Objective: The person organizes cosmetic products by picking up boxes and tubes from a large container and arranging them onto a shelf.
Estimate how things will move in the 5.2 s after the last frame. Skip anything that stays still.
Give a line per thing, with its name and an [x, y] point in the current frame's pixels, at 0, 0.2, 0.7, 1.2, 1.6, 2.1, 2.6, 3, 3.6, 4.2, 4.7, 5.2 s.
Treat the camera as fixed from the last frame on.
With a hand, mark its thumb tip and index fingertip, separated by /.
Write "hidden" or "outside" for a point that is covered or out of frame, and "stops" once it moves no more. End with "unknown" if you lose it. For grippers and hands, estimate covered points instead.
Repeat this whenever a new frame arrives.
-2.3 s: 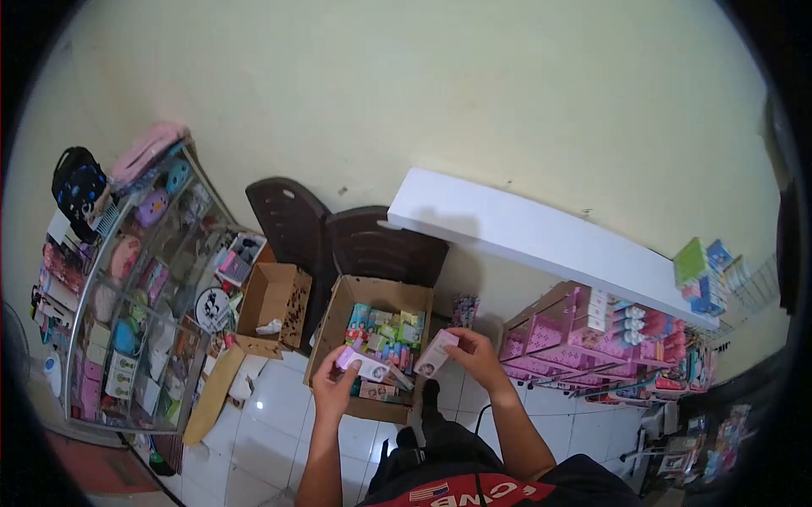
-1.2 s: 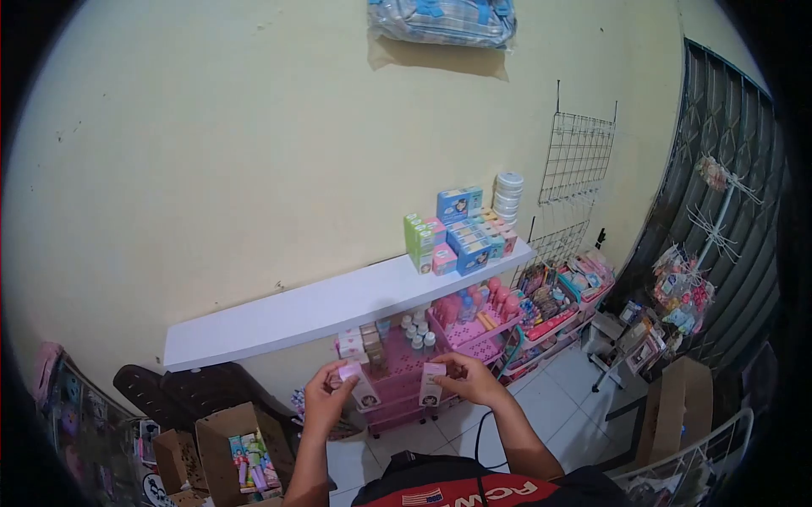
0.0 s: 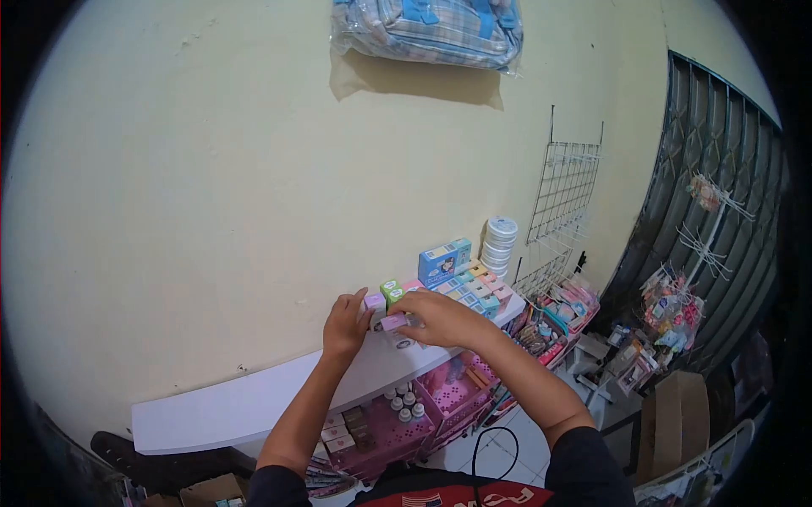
lilac and white cosmetic box: [397, 331] [378, 328] [371, 321] [381, 319] stops
left hand: [369, 311]/[363, 295] [351, 319]/[345, 306] [380, 335]/[367, 328] [389, 337]/[373, 329] [399, 383]/[380, 373] [341, 492]/[323, 485] outside unknown
right hand: [402, 331]/[395, 315] [387, 325]/[378, 308] [385, 315]/[381, 307] [424, 322]/[417, 308] [447, 377]/[441, 368] [394, 444]/[386, 440] outside outside outside outside outside outside

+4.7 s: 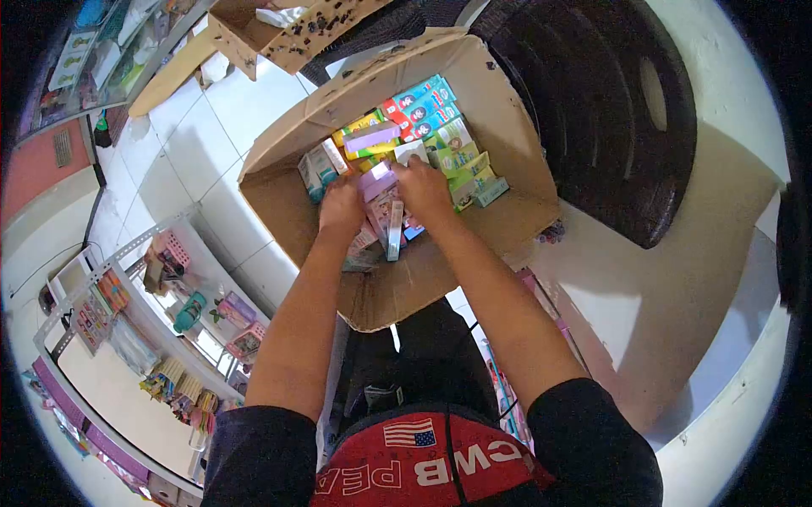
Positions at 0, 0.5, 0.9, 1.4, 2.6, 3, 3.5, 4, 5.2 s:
lilac and white cosmetic box: [374, 179] [372, 177] [388, 236] [381, 302] [520, 502] [571, 501] [615, 485] [617, 490] [618, 494]
lilac and white cosmetic box: [383, 189] [416, 194] [447, 252] [468, 383] outside outside outside outside outside
left hand: [356, 193]/[355, 177] [352, 200]/[355, 168] [369, 253]/[373, 213] [359, 319]/[382, 295] outside/[524, 501] outside/[573, 504] [605, 492]/[618, 488] [606, 494]/[620, 494] [594, 501]/[611, 495]
right hand: [402, 183]/[397, 167] [418, 204]/[420, 184] [451, 226]/[448, 198] [469, 365]/[483, 338] outside outside outside outside outside

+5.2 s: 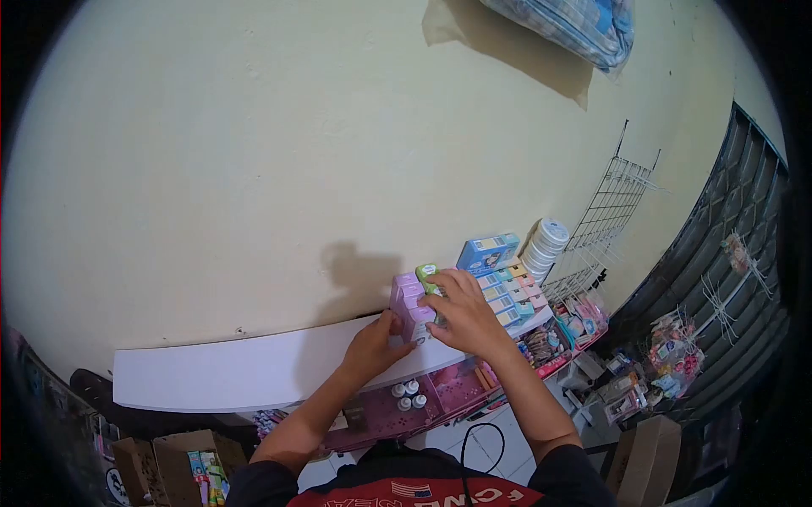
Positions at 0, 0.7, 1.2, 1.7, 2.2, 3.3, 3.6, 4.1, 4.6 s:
left hand: [414, 347]/[397, 326] [414, 346]/[400, 322] [418, 352]/[397, 327] [361, 488]/[347, 476] outside outside outside/[162, 504] [187, 500]/[185, 498] [204, 494]/[194, 488]
right hand: [434, 324]/[428, 304] [435, 329]/[433, 310] [459, 363]/[462, 354] [427, 445]/[421, 438] outside [187, 497]/[182, 492] [177, 479]/[175, 476] [189, 484]/[188, 481] [199, 486]/[199, 484]

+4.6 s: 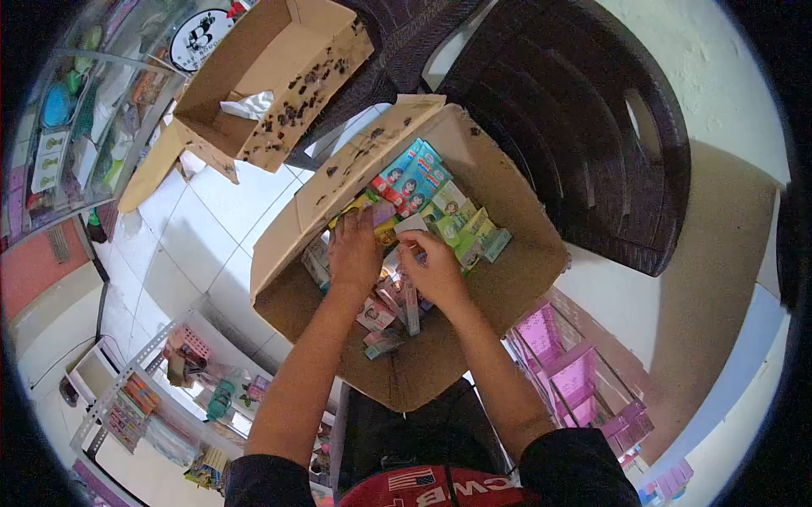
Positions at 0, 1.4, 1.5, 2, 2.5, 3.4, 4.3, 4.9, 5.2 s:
lilac and white cosmetic box: [376, 215] [406, 302] [405, 304] [416, 356] [433, 473] outside [653, 494] stops
left hand: [374, 238]/[366, 210] [398, 312]/[393, 293] [398, 315]/[393, 297] [397, 358]/[396, 343] [417, 472]/[413, 441] outside [639, 503]/[658, 492] [638, 498]/[658, 488] [616, 506]/[637, 494]
right hand: [402, 248]/[401, 237] [414, 314]/[412, 283] [415, 318]/[410, 282] [441, 379]/[440, 330] [435, 504]/[460, 481] outside [643, 494]/[655, 490] [644, 494]/[651, 489] [626, 505]/[632, 503]

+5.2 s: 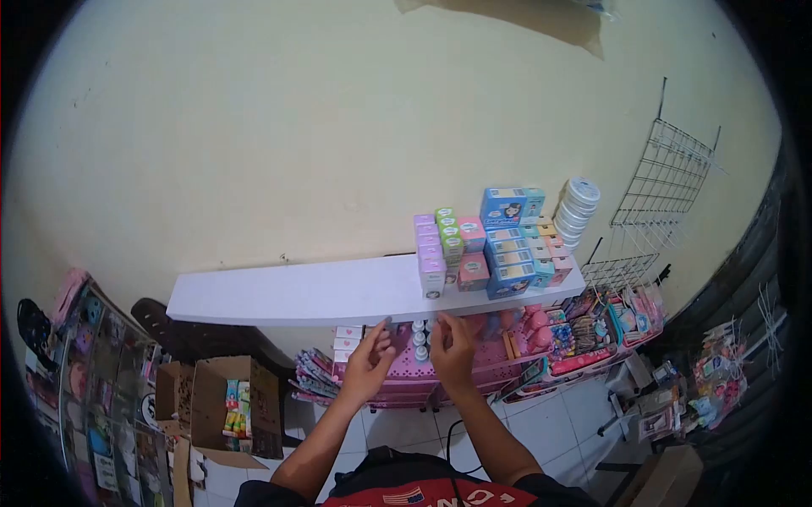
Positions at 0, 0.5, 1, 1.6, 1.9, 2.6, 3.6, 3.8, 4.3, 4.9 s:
left hand: [393, 352]/[382, 322] [257, 409]/[242, 388] [175, 448]/[167, 435] [177, 437]/[176, 432] [182, 421]/[181, 417] [198, 448]/[196, 446] outside [265, 506]/[272, 502] [262, 501]/[267, 497] outside
right hand: [437, 327]/[441, 314] [306, 389]/[302, 379] [228, 412]/[225, 404] [208, 411]/[208, 408] [203, 403]/[203, 401] [219, 409]/[220, 408] [230, 411]/[230, 410] [230, 411]/[231, 410] [229, 408]/[229, 407] [225, 405]/[226, 405]

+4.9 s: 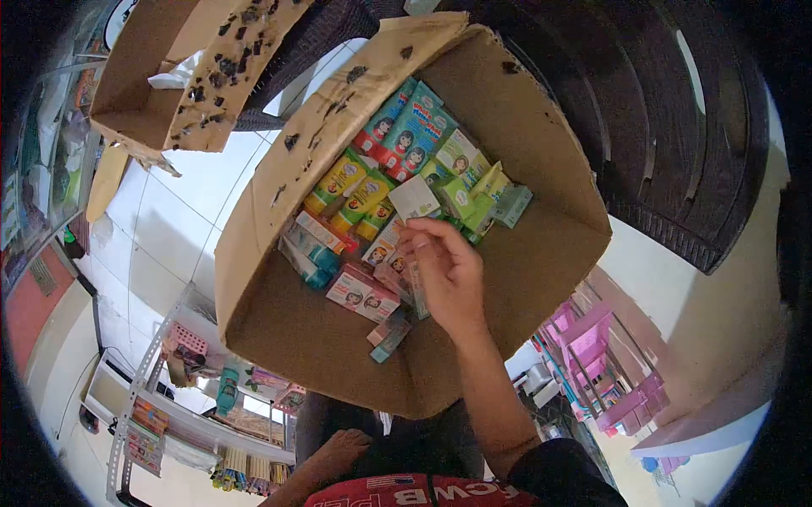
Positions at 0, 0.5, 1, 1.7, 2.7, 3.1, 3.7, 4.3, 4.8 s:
yellow tube with green cap: [335, 184] [335, 184] [335, 184] hidden [353, 220] [358, 262] [438, 505] outside outside
yellow tube with green cap: [360, 203] [360, 203] [360, 203] hidden [409, 230] [417, 274] [487, 483] outside outside
left hand: [358, 452]/[367, 444] [361, 462]/[365, 439] [357, 203]/[352, 176] [339, 208]/[326, 189] [363, 248]/[344, 217] [376, 286]/[363, 245] outside/[452, 497] outside outside
right hand: [417, 237]/[409, 224] [397, 241]/[395, 225] [397, 189]/[391, 173] [373, 201]/[378, 171] [418, 217]/[415, 199] [437, 236]/[425, 228] [517, 501]/[503, 479] outside outside

